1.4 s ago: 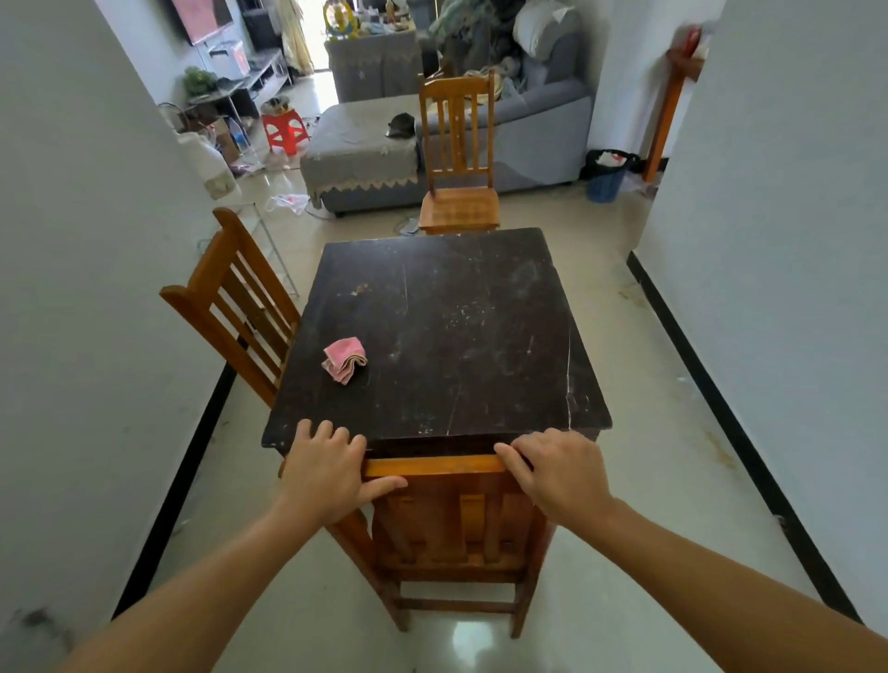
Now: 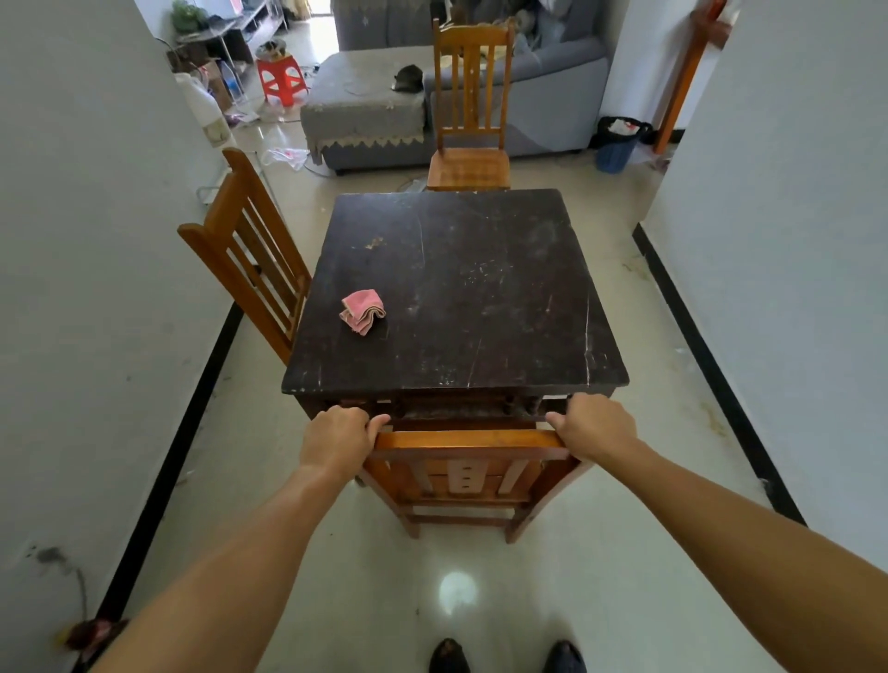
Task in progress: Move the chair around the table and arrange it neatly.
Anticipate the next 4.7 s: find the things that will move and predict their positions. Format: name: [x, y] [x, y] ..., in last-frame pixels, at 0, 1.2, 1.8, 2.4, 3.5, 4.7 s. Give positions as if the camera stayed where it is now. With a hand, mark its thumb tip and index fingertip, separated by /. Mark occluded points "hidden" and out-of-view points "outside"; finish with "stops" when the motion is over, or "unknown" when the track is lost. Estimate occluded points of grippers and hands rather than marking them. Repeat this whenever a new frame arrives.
wooden slat-back chair: [466, 476] [465, 356] stops
left hand: [386, 412]/[371, 442] [740, 266]/[715, 251] [750, 156]/[731, 151] [697, 69]/[682, 68] [541, 11]/[532, 14] [460, 23]/[454, 32]
right hand: [545, 407]/[568, 423] [837, 285]/[835, 263] [827, 182]/[827, 166] [747, 90]/[746, 78] [580, 25]/[576, 16] [451, 10]/[441, 14]

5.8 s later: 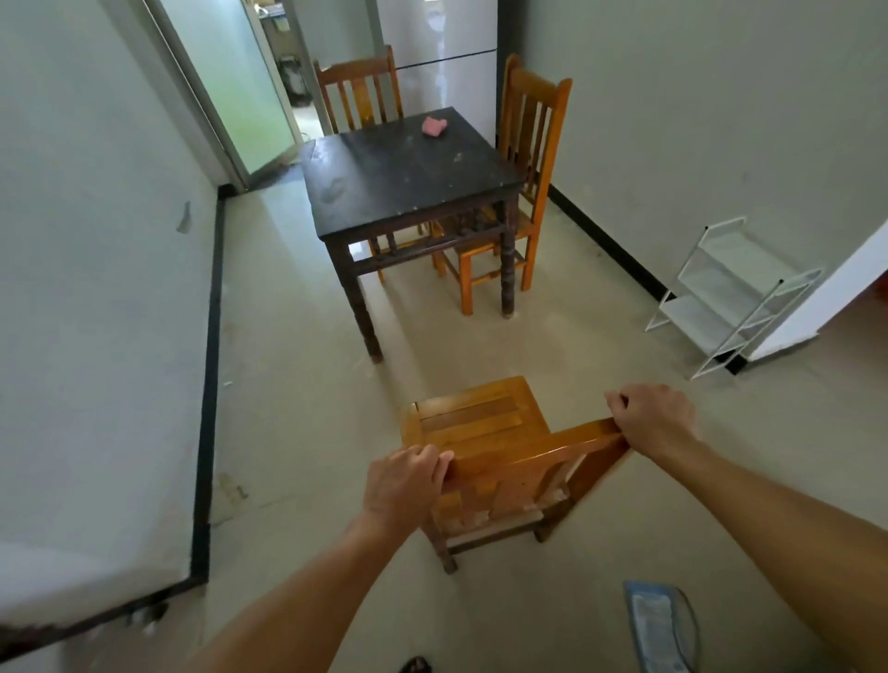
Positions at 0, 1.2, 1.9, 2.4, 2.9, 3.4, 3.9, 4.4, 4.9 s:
wooden slat-back chair: [502, 479] [473, 351] [436, 301] [422, 284] [422, 292] [426, 313] stops
left hand: [448, 449]/[433, 471] [441, 252]/[429, 267] [388, 192]/[379, 200] [367, 166]/[355, 183] [379, 188]/[374, 187] [382, 200]/[378, 200] [390, 186]/[385, 185] [466, 126]/[460, 130] [460, 140]/[453, 144]
right hand: [613, 387]/[626, 418] [530, 206]/[542, 222] [468, 153]/[477, 169] [427, 147]/[445, 161] [426, 178]/[428, 176] [433, 192]/[432, 191] [423, 161]/[424, 164] [514, 120]/[517, 124] [499, 130]/[497, 131]

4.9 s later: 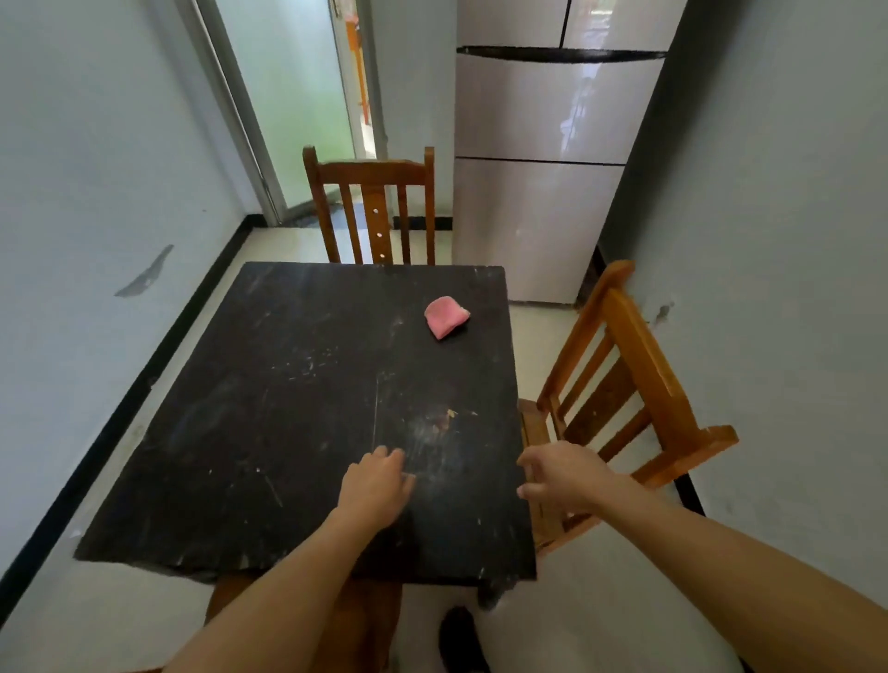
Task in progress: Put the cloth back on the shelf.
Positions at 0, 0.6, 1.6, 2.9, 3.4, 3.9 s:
pink cloth: [445, 316] [441, 313] [478, 387] outside outside outside
left hand: [416, 470]/[406, 457] [432, 415]/[406, 405] [429, 416]/[403, 404] outside outside outside
right hand: [510, 487]/[514, 465] [453, 339]/[433, 315] [464, 382]/[469, 368] outside outside outside

